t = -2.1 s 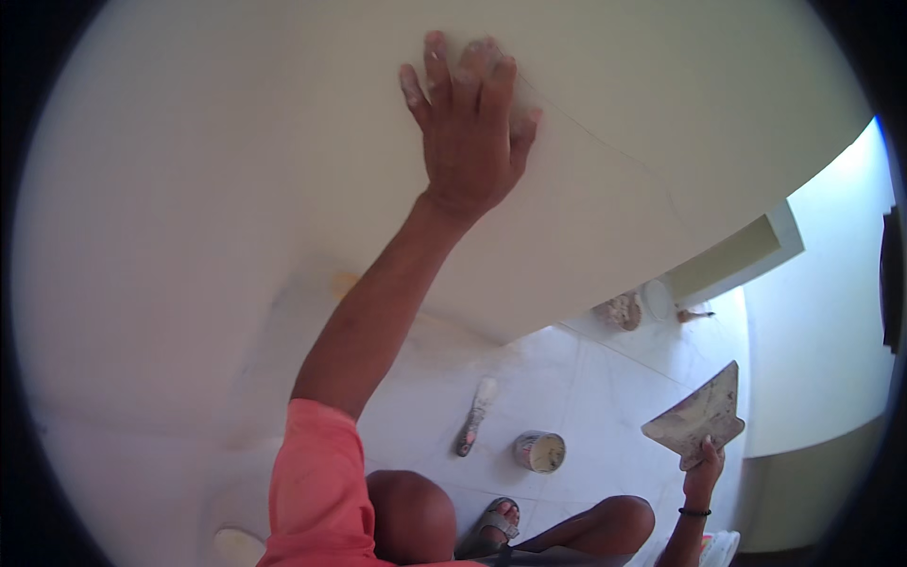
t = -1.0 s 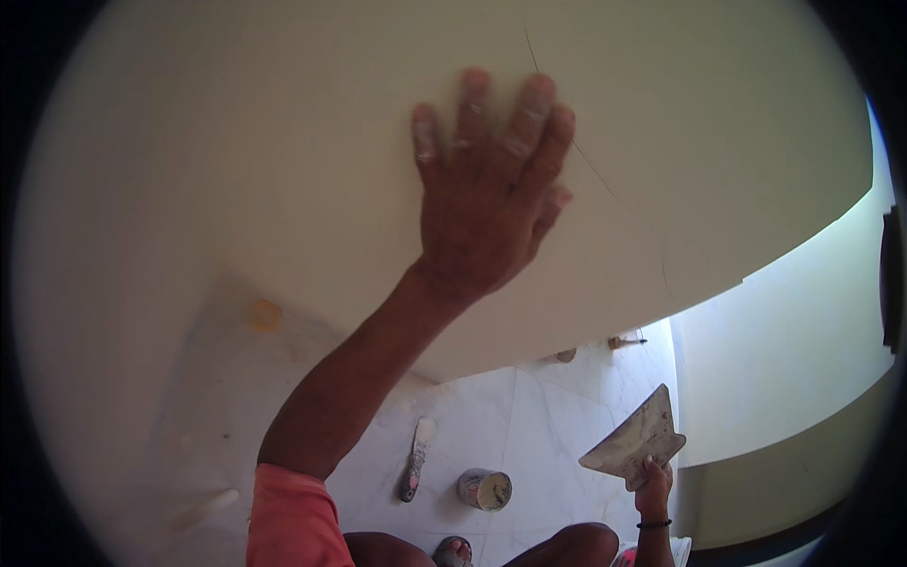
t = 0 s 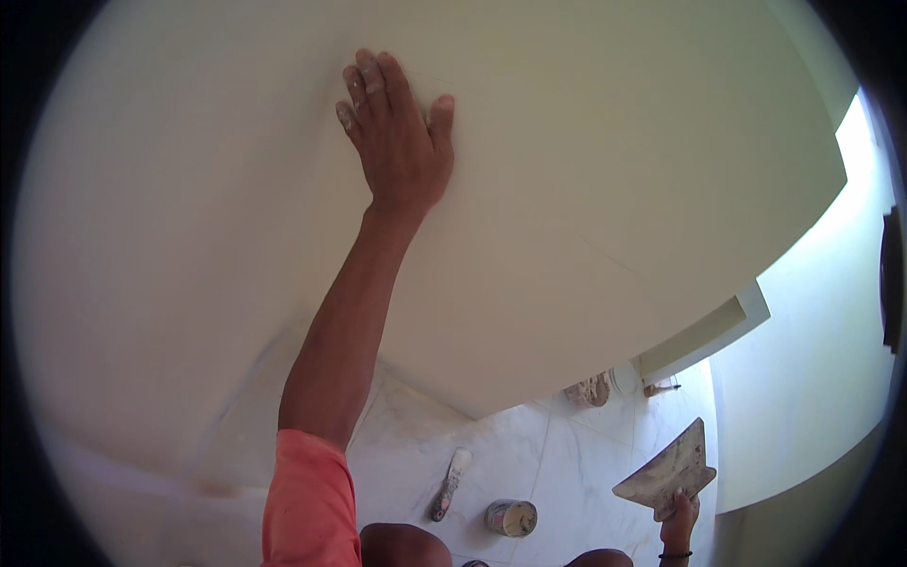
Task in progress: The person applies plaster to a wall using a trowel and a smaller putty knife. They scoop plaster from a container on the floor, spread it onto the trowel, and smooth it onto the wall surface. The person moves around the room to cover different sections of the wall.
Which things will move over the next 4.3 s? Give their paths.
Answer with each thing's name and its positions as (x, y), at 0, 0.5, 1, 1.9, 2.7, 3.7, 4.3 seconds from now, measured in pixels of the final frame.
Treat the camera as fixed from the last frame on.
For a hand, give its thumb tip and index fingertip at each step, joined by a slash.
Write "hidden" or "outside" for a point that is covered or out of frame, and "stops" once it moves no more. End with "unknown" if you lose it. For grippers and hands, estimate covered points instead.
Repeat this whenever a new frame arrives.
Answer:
wide plastic plastering trowel: (670, 472) (654, 475) (653, 484) (625, 482) (595, 483) (602, 378) (595, 378)
left hand: (458, 104)/(393, 54) (594, 310)/(608, 256) (607, 278)/(628, 239) (603, 252)/(614, 203) (593, 245)/(580, 191) (584, 393)/(573, 406) (586, 387)/(571, 395)
right hand: (681, 492)/(681, 478) (663, 496)/(661, 484) (660, 501)/(656, 492) (637, 500)/(630, 492) (608, 500)/(599, 491) (601, 438)/(594, 432) (434, 437)/(439, 427)

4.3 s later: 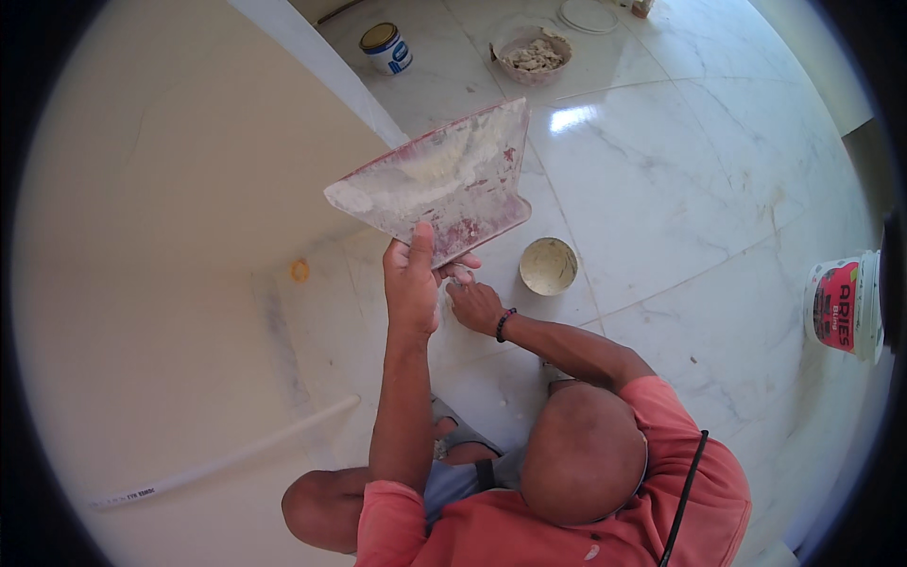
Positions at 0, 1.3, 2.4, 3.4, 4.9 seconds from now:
wide plastic plastering trowel: (446, 180) (453, 199) (563, 171) (566, 185) (429, 274)
small putty knife: hidden (597, 282) (589, 230) (568, 290) (526, 221)
small open can of plaster: (547, 266) (547, 266) (540, 242) (539, 264) hidden
left hand: (423, 222)/(444, 222) (461, 237)/(460, 223) (540, 202)/(542, 178) (537, 219)/(545, 191) (353, 172)/(365, 163)
right hand: (454, 303)/(452, 291) (564, 299)/(569, 285) (630, 258)/(600, 221) (592, 307)/(581, 299) (612, 253)/(598, 191)

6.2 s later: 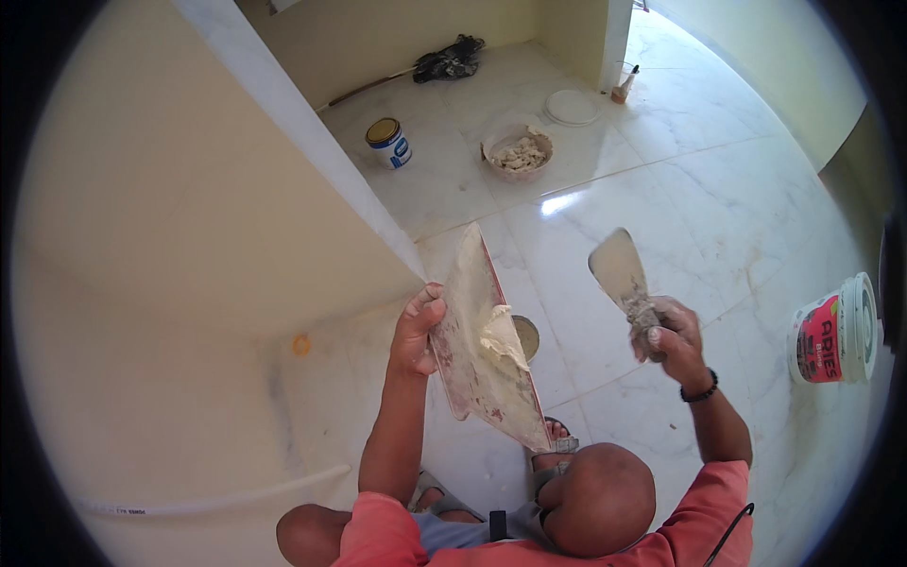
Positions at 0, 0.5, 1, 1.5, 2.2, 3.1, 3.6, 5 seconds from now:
wide plastic plastering trowel: (482, 344) (519, 352) (515, 362) (496, 341) (489, 306) (504, 274) (529, 280) (250, 231)
small putty knife: (632, 295) (560, 311) (558, 326) (612, 310) (591, 337) (539, 369) stops
left hand: (437, 305)/(443, 294) (479, 311)/(489, 303) (477, 312)/(485, 309) (454, 302)/(461, 296) (432, 296)/(441, 287) (465, 306)/(471, 282) (559, 391)/(511, 338) (388, 452)/(389, 431)
right hand: (650, 338)/(637, 314) (584, 339)/(544, 338) (600, 342)/(576, 344) (644, 332)/(628, 320) (600, 353)/(593, 334) (532, 340)/(529, 307) (569, 314)/(548, 273) (287, 295)/(267, 243)

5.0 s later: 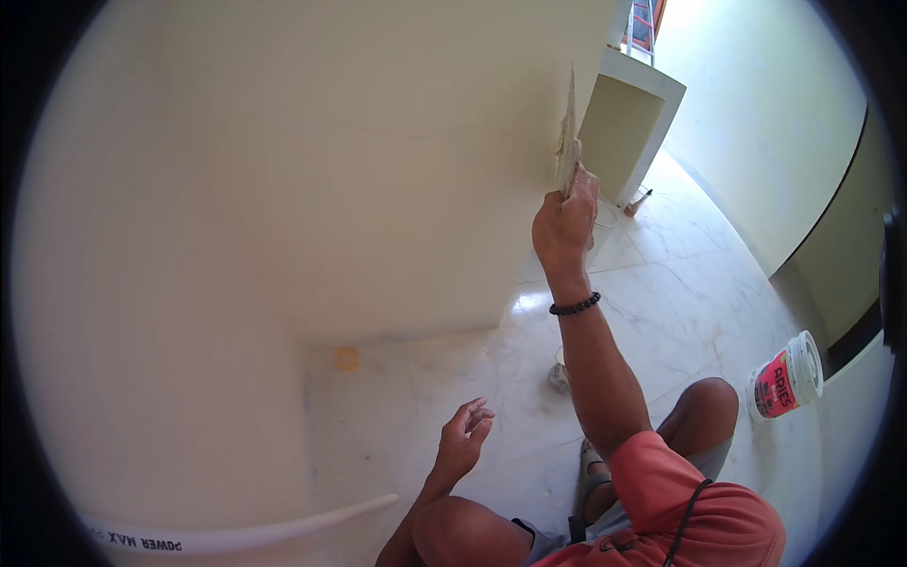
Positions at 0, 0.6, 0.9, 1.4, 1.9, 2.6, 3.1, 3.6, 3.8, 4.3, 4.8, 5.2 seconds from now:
wide plastic plastering trowel: (568, 142) (591, 125) (500, 200) (476, 171) (538, 115) (418, 216) (451, 159) (381, 136) (359, 220) (399, 96) (493, 198) (510, 193)
left hand: (487, 421)/(483, 402) (480, 438)/(474, 420) (484, 436)/(477, 417) (477, 439)/(472, 421) (479, 442)/(474, 424) (484, 438)/(480, 421) (488, 442)/(484, 425) (487, 441)/(483, 424) (491, 439)/(485, 422) (489, 443)/(484, 426) (478, 447)/(473, 433) (495, 443)/(491, 428)
right hand: (555, 195)/(568, 155) (596, 174)/(595, 128) (525, 241)/(509, 207) (486, 210)/(470, 177) (540, 168)/(543, 124) (421, 252)/(406, 217) (457, 202)/(440, 163) (392, 180)/(381, 132) (367, 259)/(356, 221) (426, 132)/(388, 105) (518, 235)/(491, 199) (522, 233)/(505, 198)

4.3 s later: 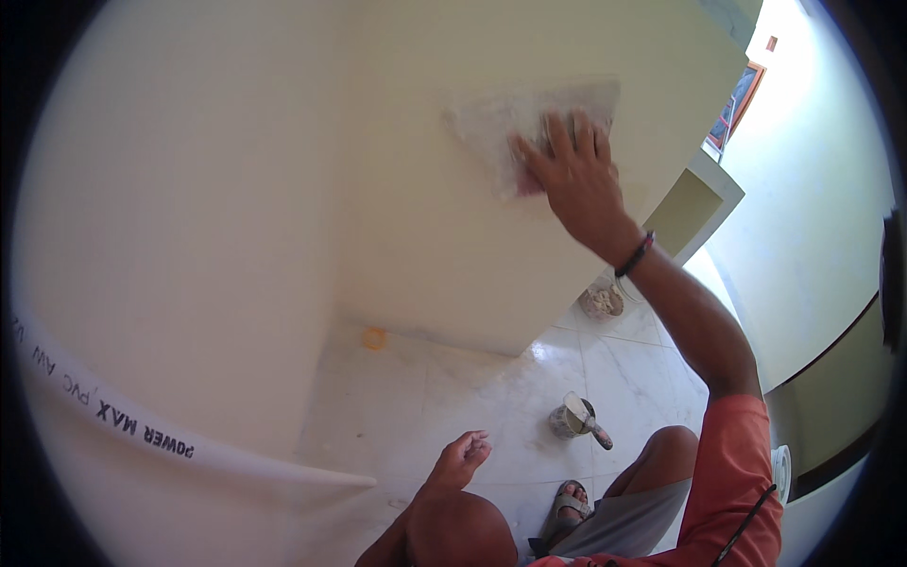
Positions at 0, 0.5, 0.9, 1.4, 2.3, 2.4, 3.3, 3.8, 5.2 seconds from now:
wide plastic plastering trowel: (536, 132) (575, 240) (582, 241) (516, 303) (475, 151) (460, 129) (459, 181) (441, 104) (441, 96)
left hand: (487, 451)/(485, 436) (475, 452)/(473, 439) (492, 453)/(491, 440) (503, 403)/(500, 373) (490, 377)/(495, 370) (482, 381)/(487, 375) (486, 401)/(492, 394) (479, 404)/(485, 398) (475, 415)/(483, 410)
right hand: (545, 168)/(525, 135) (584, 276)/(574, 240) (580, 277)/(578, 244) (549, 328)/(535, 303) (471, 190)/(473, 143) (455, 173)/(463, 126) (467, 218)/(455, 177) (447, 147)/(435, 105) (446, 132)/(431, 87)

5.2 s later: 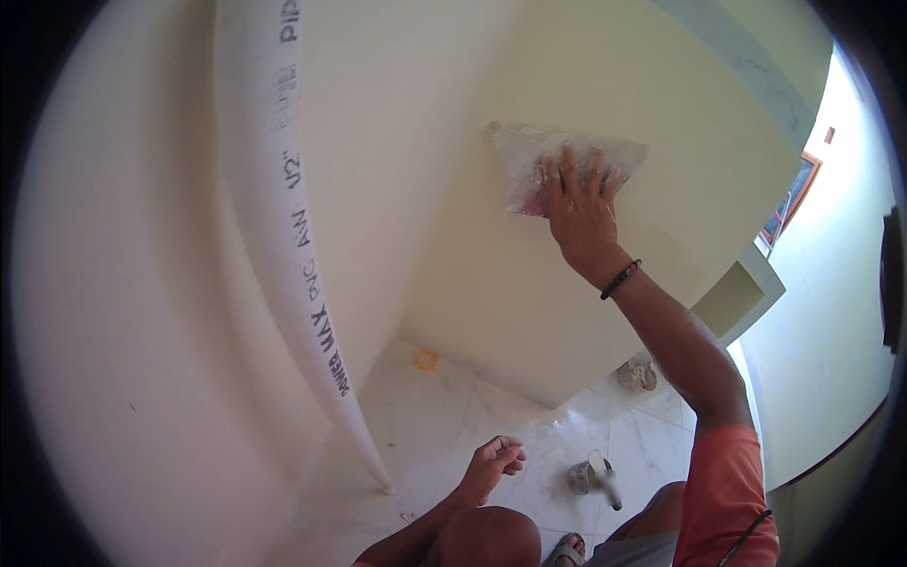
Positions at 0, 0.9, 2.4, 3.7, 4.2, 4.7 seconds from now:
wide plastic plastering trowel: (560, 166) (506, 156) (512, 165) (581, 203) (523, 164) (551, 168)
left hand: (514, 448)/(521, 446) (512, 447)/(517, 447) (508, 452)/(513, 452) (507, 460)/(513, 461) (510, 469)/(515, 468) (508, 467)/(513, 468)
right hand: (556, 197)/(554, 157) (529, 177)/(508, 165) (536, 191)/(515, 177) (596, 229)/(589, 210) (544, 186)/(532, 169) (575, 189)/(561, 170)

